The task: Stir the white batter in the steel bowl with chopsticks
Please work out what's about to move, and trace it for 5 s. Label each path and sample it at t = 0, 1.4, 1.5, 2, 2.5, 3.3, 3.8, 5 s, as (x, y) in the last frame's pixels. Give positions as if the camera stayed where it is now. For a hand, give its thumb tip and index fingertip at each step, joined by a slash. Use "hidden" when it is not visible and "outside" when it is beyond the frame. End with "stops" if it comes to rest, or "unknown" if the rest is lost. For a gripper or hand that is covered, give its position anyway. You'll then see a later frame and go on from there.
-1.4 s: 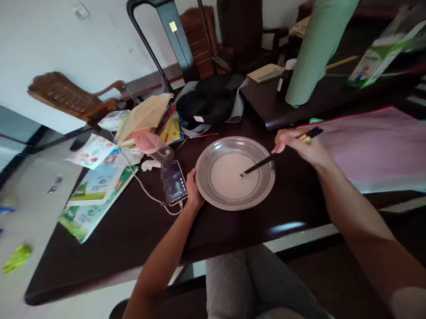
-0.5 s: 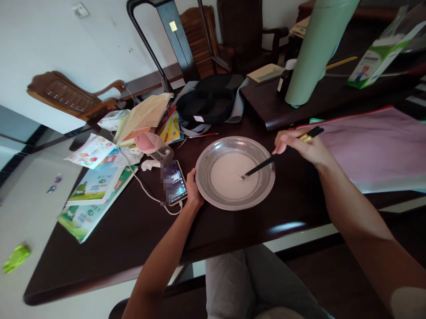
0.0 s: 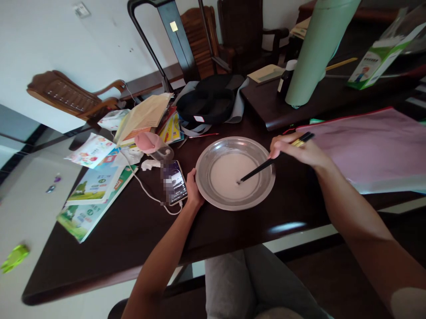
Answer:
pair of black chopsticks with gold bands: (274, 159) (260, 164) (265, 155) (273, 151) (280, 148) (261, 164) (259, 164) (277, 157)
right hand: (271, 146)/(272, 159) (264, 156)/(262, 165) (264, 148)/(263, 158) (271, 140)/(270, 152) (276, 135)/(275, 149) (261, 156)/(261, 165) (261, 159)/(261, 165) (274, 140)/(275, 157)

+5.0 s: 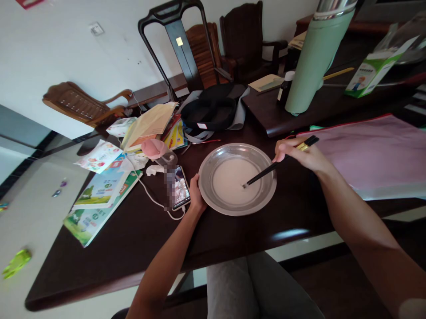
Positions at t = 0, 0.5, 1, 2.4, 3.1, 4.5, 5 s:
pair of black chopsticks with gold bands: (278, 163) (278, 165) (277, 165) (277, 164) (266, 161) (275, 158) (280, 161)
right hand: (275, 147)/(277, 163) (274, 151)/(277, 165) (272, 151)/(275, 165) (274, 149)/(275, 164) (265, 155)/(265, 163) (271, 147)/(271, 159) (275, 147)/(276, 161)

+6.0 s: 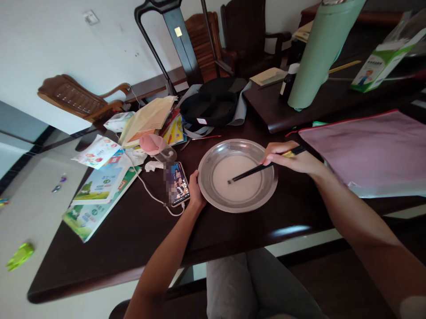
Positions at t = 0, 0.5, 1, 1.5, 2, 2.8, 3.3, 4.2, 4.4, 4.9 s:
pair of black chopsticks with gold bands: (265, 165) (262, 165) (266, 159) (273, 156) (279, 156) (270, 158) (279, 155) (284, 157) (267, 163) (271, 158)
right hand: (265, 158)/(267, 166) (264, 159)/(264, 166) (266, 153)/(265, 160) (271, 146)/(270, 157) (275, 143)/(275, 157) (268, 150)/(268, 159) (275, 141)/(275, 156) (285, 141)/(289, 159) (267, 156)/(272, 167) (270, 149)/(271, 163)

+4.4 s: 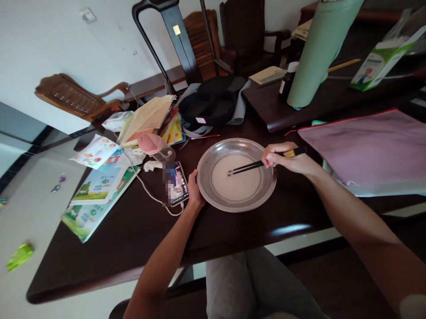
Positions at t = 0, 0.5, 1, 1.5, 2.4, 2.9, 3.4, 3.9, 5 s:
pair of black chopsticks with gold bands: (266, 162) (270, 158) (277, 156) (278, 159) (273, 163) (266, 167) (261, 168) (262, 162) (274, 165)
right hand: (266, 155)/(271, 166) (269, 149)/(269, 163) (272, 146)/(273, 162) (274, 147)/(276, 164) (268, 154)/(271, 166) (264, 160)/(267, 171) (262, 164)/(265, 172) (262, 163)/(261, 168) (270, 154)/(273, 169)

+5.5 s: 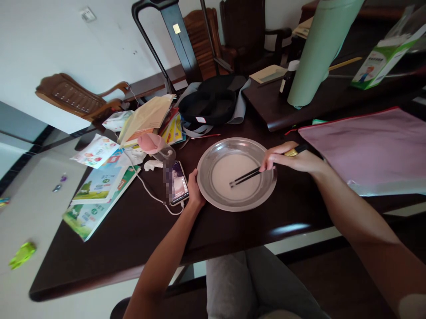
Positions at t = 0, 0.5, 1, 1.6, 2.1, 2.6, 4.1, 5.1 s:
pair of black chopsticks with gold bands: (267, 166) (260, 165) (267, 159) (278, 157) (277, 162) (272, 164) (267, 158) (276, 162)
right hand: (265, 159)/(269, 172) (262, 161)/(264, 172) (263, 156)/(266, 168) (273, 148)/(278, 163) (272, 151)/(278, 166) (270, 155)/(274, 169) (265, 153)/(264, 162) (269, 151)/(272, 165)

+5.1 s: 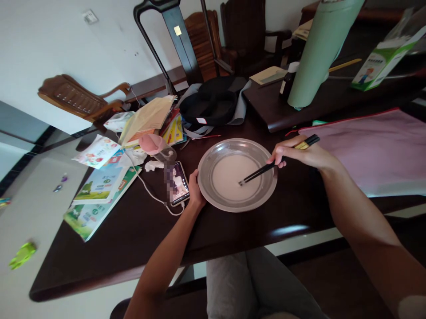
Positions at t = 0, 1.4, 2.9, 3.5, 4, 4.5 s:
pair of black chopsticks with gold bands: (277, 162) (264, 166) (272, 158) (275, 164) (269, 166) (262, 164)
right hand: (269, 152)/(273, 165) (263, 159)/(265, 170) (266, 152)/(269, 163) (269, 154)/(273, 168) (265, 158)/(268, 170) (261, 158)/(263, 168)

